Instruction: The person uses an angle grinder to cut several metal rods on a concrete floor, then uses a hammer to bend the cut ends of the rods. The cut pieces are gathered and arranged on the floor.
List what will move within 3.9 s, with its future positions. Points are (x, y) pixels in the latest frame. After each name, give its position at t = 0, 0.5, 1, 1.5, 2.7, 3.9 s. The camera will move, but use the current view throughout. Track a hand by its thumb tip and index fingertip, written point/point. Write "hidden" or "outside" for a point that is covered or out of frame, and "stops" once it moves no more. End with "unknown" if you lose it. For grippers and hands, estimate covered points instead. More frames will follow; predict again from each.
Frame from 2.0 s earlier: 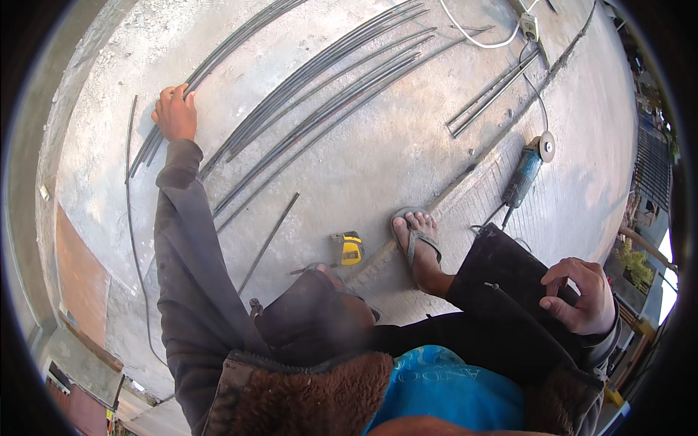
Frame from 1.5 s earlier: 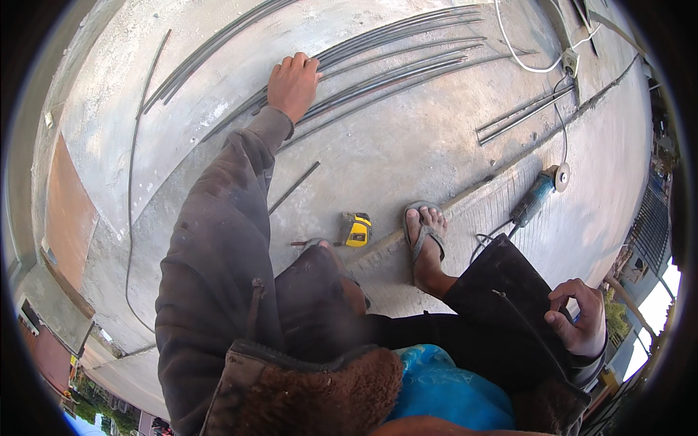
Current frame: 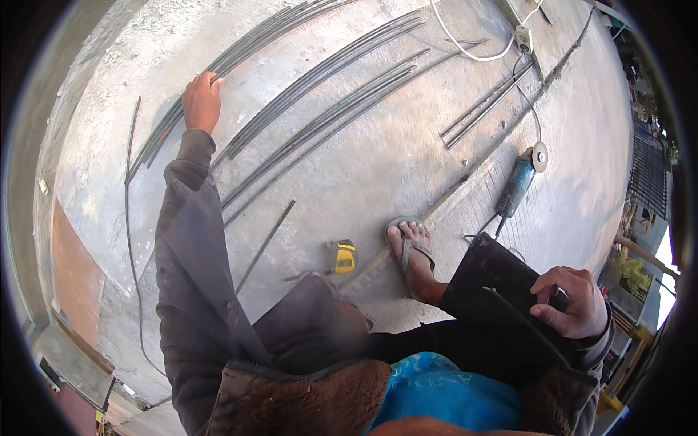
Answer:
bundle of steel rods: (305, 78) (305, 78) (292, 93) (292, 91) (285, 93) (295, 89)
left hand: (221, 80)/(213, 74) (227, 87)/(223, 77) (291, 114)/(293, 100) (294, 109)/(295, 103) (223, 77)/(217, 67) (290, 105)/(291, 94)

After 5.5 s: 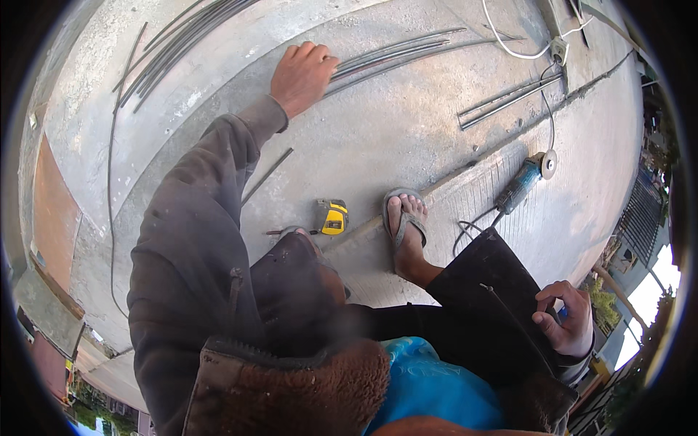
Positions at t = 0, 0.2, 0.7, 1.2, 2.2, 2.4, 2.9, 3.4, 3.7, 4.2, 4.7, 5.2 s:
bunch of short steel rods: (509, 100) (509, 100) (509, 100) (509, 100) (509, 100) (509, 100) (509, 100) (509, 100) (516, 93) (511, 97) (536, 106) (446, 50)
straight steel rod: hidden hidden hidden hidden (351, 76) (351, 76) (330, 64) (369, 49) (330, 27) (299, 51) (273, 40) (200, 119)
small bundle of steel rods: (349, 65) (349, 65) (349, 65) (349, 78) outside hidden hidden hidden hidden hidden hidden hidden
left hand: (316, 62)/(319, 56) (380, 174)/(385, 166) (308, 85)/(301, 72) (303, 84)/(298, 76) (254, 12)/(251, 3) (302, 75)/(297, 68) (290, 71)/(286, 69) (271, 67)/(273, 66) (233, 65)/(230, 56) (215, 51)/(211, 38) (201, 48)/(202, 36) (199, 28)/(204, 5)
right hand: (530, 315)/(544, 296) (533, 304)/(546, 289) (527, 310)/(542, 289) (525, 319)/(539, 301) (526, 316)/(537, 298) (525, 317)/(536, 299) (535, 233)/(531, 224) (501, 87)/(503, 95) (500, 79)/(502, 88) (497, 87)/(498, 90) (512, 81)/(509, 78) (412, 13)/(395, 14)

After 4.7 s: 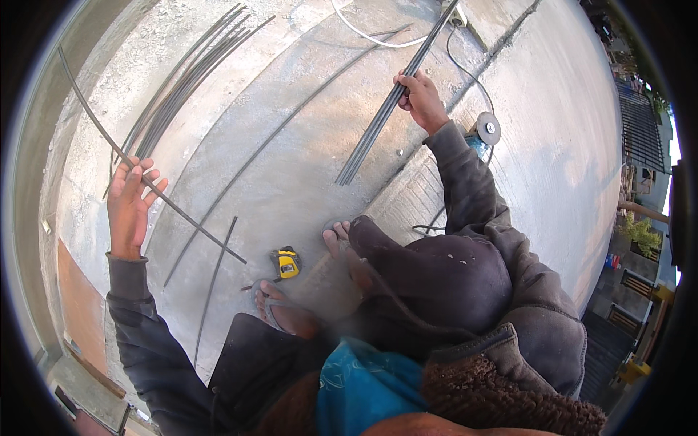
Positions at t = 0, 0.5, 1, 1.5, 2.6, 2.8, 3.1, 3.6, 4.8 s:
yellow tape measure: (287, 263) (287, 263) (287, 263) (287, 263) (287, 263) (287, 263) (287, 263) (287, 263) (373, 119)
long hooked steel rod: (117, 205) (117, 205) (117, 205) (117, 205) (91, 295) (91, 302) (127, 327) (117, 340) (158, 273)
bunch of short steel rods: (399, 89) (214, 115) (131, 192) (176, 144) hidden hidden hidden hidden hidden
straight steel rod: (135, 170) (124, 212) (113, 206) hidden hidden hidden hidden hidden hidden
left hand: (137, 167)/(140, 157) (129, 158)/(131, 140) (148, 165)/(149, 151) (127, 272)/(126, 268) (95, 266)/(93, 261) (94, 278)/(93, 275) (131, 277)/(130, 270) (116, 288)/(111, 278) (169, 249)/(165, 243)
right hand: (400, 78)/(397, 77) (238, 89)/(233, 95) (190, 159)/(191, 150) (199, 124)/(193, 119) (305, 185)/(291, 187) (320, 198)/(306, 200) (308, 227)/(297, 230) (296, 260)/(288, 265) (376, 132)/(380, 108)

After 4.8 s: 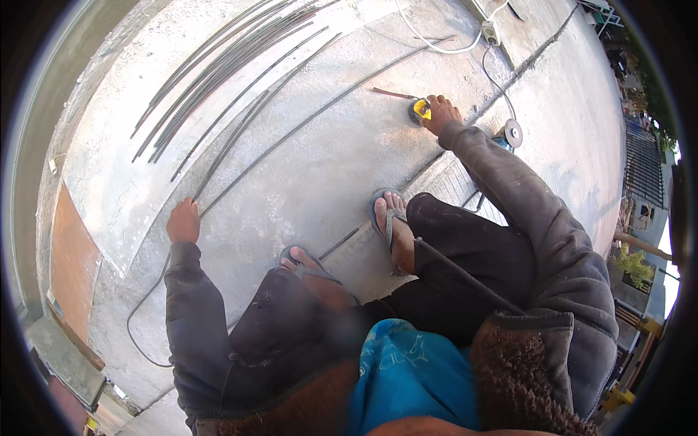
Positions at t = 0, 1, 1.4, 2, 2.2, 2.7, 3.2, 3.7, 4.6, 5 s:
yellow tape measure: (421, 110) (424, 120) (409, 126) (458, 80) (464, 80) (472, 87) (480, 95) stops
straight steel rod: (194, 60) (194, 60) (194, 60) (194, 60) (194, 60) (194, 60) (230, 51) (219, 53) (245, 13) (231, 29)
long hooked steel rod: (183, 223) (173, 221) (182, 197) hidden hidden hidden hidden hidden hidden hidden
left hand: (195, 205)/(190, 199) (190, 234)/(191, 227) (243, 271)/(237, 267) (306, 45)/(296, 46) (311, 23)/(303, 29) outside (264, 12)/(261, 12) (249, 10)/(247, 10) outside outside
right hand: (423, 122)/(428, 101) (373, 164)/(368, 155) (410, 136)/(407, 112) (457, 88)/(461, 69) (463, 74)/(466, 60) (393, 26)/(384, 14) (483, 58)/(473, 54) outside outside outside

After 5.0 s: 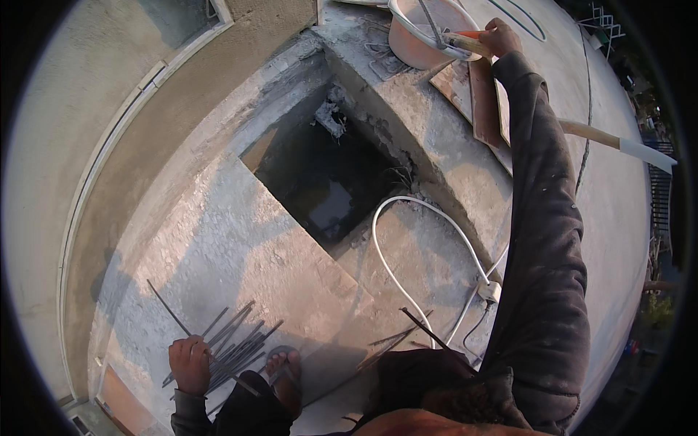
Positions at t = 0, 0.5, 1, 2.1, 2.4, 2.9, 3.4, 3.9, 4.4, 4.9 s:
orange-handled claw hammer: (467, 35) (476, 24) (536, 86) (357, 362) (360, 369) (352, 363) (349, 360) (340, 361) (360, 366) (356, 364)
straight steel rod: (196, 342) (195, 332) (204, 328) (301, 245) (306, 252) (302, 252) (297, 253) (295, 246) stops
left hand: (205, 353)/(207, 349) (198, 341)/(203, 330) (207, 333)/(212, 323) (333, 276)/(326, 265) (328, 275)/(324, 261) (319, 269)/(318, 261) (316, 270)/(314, 263) (320, 275)/(318, 268) stops
right hand: (475, 35)/(482, 32) (497, 33)/(499, 29) (524, 103)/(526, 101) (376, 339)/(364, 335) (385, 353)/(375, 352) (372, 351)/(364, 351) (369, 341)/(361, 342) (355, 341)/(346, 346) (378, 347)/(371, 352) (373, 343)/(367, 350)

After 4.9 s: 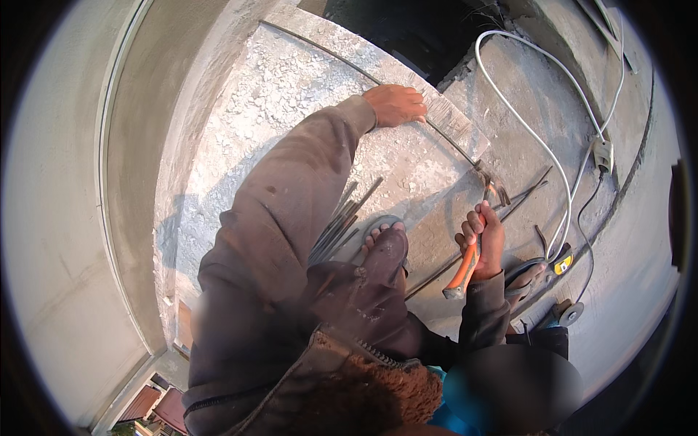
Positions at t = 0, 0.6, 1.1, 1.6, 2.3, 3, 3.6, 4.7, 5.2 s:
orange-handled claw hammer: (476, 234) (493, 233) (486, 234) (476, 236) (465, 241) (463, 240) (478, 229) (465, 232) (458, 227)
straight steel rod: (384, 86) (397, 88) (390, 79) (389, 76) (389, 81) (397, 76) (393, 84) stops
left hand: (421, 122)/(417, 115) (434, 125)/(419, 114) (429, 112)/(416, 103) (428, 108)/(414, 98) (426, 112)/(413, 102) (431, 107)/(419, 99) (415, 104)/(404, 95) (410, 100)/(399, 91) (408, 99)/(397, 89)
right hand: (494, 206)/(488, 214) (516, 211)/(505, 217) (510, 210)/(501, 216) (497, 213)/(487, 218) (488, 215)/(477, 222) (488, 213)/(478, 219) (501, 207)/(493, 212) (486, 197)/(478, 201) (482, 193)/(476, 201)

